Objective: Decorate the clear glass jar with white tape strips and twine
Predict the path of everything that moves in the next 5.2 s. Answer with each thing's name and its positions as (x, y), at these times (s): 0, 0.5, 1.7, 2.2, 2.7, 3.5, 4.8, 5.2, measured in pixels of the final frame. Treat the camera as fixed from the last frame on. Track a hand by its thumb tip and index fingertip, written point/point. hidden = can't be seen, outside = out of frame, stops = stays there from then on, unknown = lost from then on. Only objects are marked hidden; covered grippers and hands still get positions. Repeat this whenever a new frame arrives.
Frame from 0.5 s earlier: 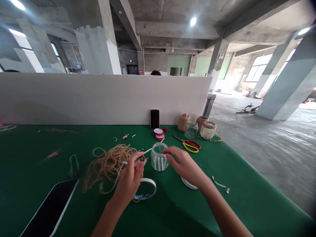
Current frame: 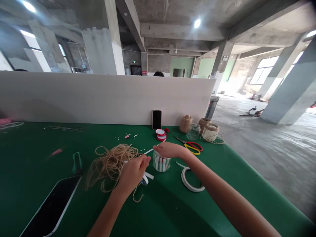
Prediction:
clear glass jar with white tape strips: (161, 160) (166, 166) (169, 169) (169, 169) (168, 169) (169, 169) (174, 168) (175, 167)
white tape roll with blue printed core: (142, 178) (146, 175) (154, 184) (155, 183) (150, 177) (144, 172) (149, 173) (151, 173)
left hand: (148, 158)/(146, 167) (151, 169)/(149, 174) (162, 167)/(161, 172) (164, 168)/(162, 173) (160, 166)/(158, 170) (152, 165)/(151, 167) (156, 168)/(154, 176) (157, 169)/(156, 173)
right hand: (152, 149)/(161, 156) (173, 156)/(170, 164) (170, 172)/(171, 176) (171, 170)/(174, 175) (176, 168)/(175, 173) (178, 167)/(176, 170) (186, 175)/(183, 176) (187, 173)/(184, 175)

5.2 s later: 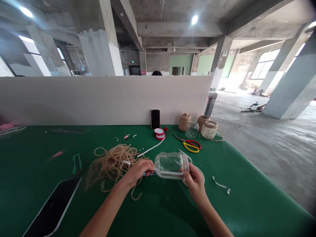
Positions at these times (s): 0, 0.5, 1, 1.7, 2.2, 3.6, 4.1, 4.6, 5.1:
clear glass jar with white tape strips: (171, 165) (174, 163) (174, 164) (172, 161) (166, 159) stops
white tape roll with blue printed core: (148, 172) (153, 173) (150, 177) (146, 169) (145, 165) (142, 155) (144, 156) (145, 159) (147, 175)
left hand: (154, 168)/(153, 173) (152, 165)/(152, 171) (158, 162)/(147, 172) (141, 150)/(145, 163) (139, 157)/(144, 157) (144, 164)/(146, 164) (146, 165)/(148, 165) (148, 163)/(146, 161) (150, 165)/(150, 173)
right hand: (184, 171)/(181, 173) (187, 167)/(183, 160) (186, 167)/(182, 163) (177, 163)/(178, 167) (160, 154)/(163, 157) (153, 158)/(152, 156) (154, 160)/(152, 161) (157, 161)/(155, 166) (167, 159)/(166, 163)

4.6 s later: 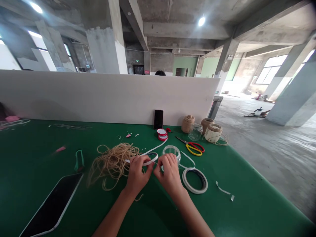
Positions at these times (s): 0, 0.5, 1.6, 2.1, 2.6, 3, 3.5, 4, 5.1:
clear glass jar with white tape strips: (171, 158) (171, 158) (172, 164) (173, 165) stops
white tape roll with blue printed core: (149, 159) (151, 176) (148, 174) (151, 176) (150, 179) (150, 177) (152, 176) (149, 171) (149, 169)
left hand: (151, 163)/(150, 162) (154, 166)/(153, 174) (152, 162)/(154, 168) (155, 163)/(157, 169) (156, 165)/(157, 172) (157, 164)/(158, 171) (157, 164)/(159, 171) (158, 165)/(159, 165) (158, 165)/(158, 163)
right hand: (162, 163)/(159, 167) (172, 161)/(171, 165) (174, 155)/(175, 162) (176, 156)/(180, 164) (176, 155)/(178, 164) (176, 155)/(178, 164) (173, 161)/(180, 165) (178, 161)/(183, 164) (187, 161)/(187, 166)

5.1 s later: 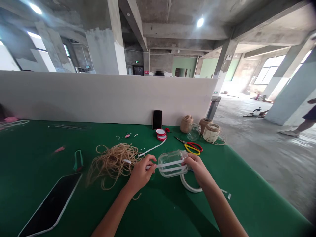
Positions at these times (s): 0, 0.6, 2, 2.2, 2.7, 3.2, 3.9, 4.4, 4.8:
clear glass jar with white tape strips: (172, 163) (169, 163) (171, 164) (172, 164) (171, 168) (170, 172) (172, 164) (169, 166) (170, 163)
white tape roll with blue printed core: (147, 169) (146, 168) (148, 171) (148, 172) (151, 177) (151, 182) (145, 175) (146, 167) (145, 160)
left hand: (156, 164)/(156, 162) (154, 165)/(153, 162) (156, 162)/(154, 169) (154, 161)/(152, 171) (158, 167)/(154, 177) (157, 170)/(153, 180) (147, 155)/(146, 167) (142, 157)/(145, 159) (139, 165)/(142, 162)
right hand: (184, 160)/(185, 164) (180, 166)/(179, 168) (184, 164)/(181, 164) (184, 164)/(181, 163) (184, 166)/(183, 167) (183, 166)/(182, 168) (177, 159)/(179, 163) (165, 160)/(166, 157) (152, 166)/(152, 166)

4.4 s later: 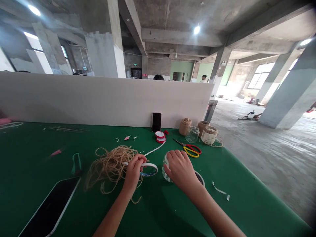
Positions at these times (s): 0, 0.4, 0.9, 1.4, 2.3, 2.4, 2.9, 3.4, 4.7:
clear glass jar with white tape strips: (171, 168) (172, 165) (172, 165) (172, 165) (172, 165) (172, 165) (172, 167) (176, 168) (179, 168)
white tape roll with blue printed core: (148, 170) (146, 162) (142, 162) (143, 173) (150, 173) (152, 176) (147, 174) (149, 177) (152, 179)
left hand: (143, 159)/(146, 162) (141, 167)/(144, 164) (144, 171)/(148, 167) (148, 170)/(150, 165) (155, 169)/(158, 170) (155, 169)/(157, 171) (150, 167)/(151, 170) (153, 170)/(153, 175) (157, 172)/(156, 177)
right hand: (166, 163)/(167, 160) (153, 168)/(153, 168) (153, 168)/(149, 170) (156, 168)/(156, 170) (175, 157)/(176, 161) (176, 158)/(176, 161) (166, 152)/(171, 163) (174, 153)/(175, 165) (175, 155)/(178, 169)

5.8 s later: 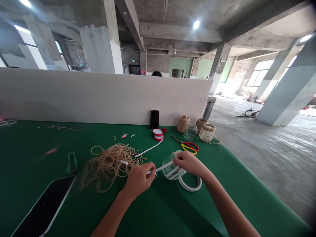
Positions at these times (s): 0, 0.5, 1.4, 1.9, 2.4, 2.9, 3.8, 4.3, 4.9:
clear glass jar with white tape strips: (174, 166) (171, 164) (169, 163) (168, 167) (166, 170) (172, 164) (176, 163) (172, 160) (173, 158)
white tape roll with blue printed core: (148, 174) (146, 171) (146, 169) (146, 171) (147, 175) (152, 178) (145, 180) (147, 175) (146, 159)
left hand: (155, 170)/(155, 172) (154, 168)/(154, 169) (154, 166)/(155, 160) (152, 170)/(154, 160) (151, 168)/(154, 161) (150, 162)/(155, 167) (151, 162)/(151, 171) (144, 159)/(148, 163) (144, 166)/(146, 159)
right hand: (176, 161)/(178, 167) (177, 159)/(179, 165) (178, 164)/(179, 169) (177, 173)/(179, 178) (175, 181)/(176, 185) (186, 165)/(186, 172) (180, 159)/(184, 163) (172, 160)/(167, 154) (155, 164)/(153, 164)

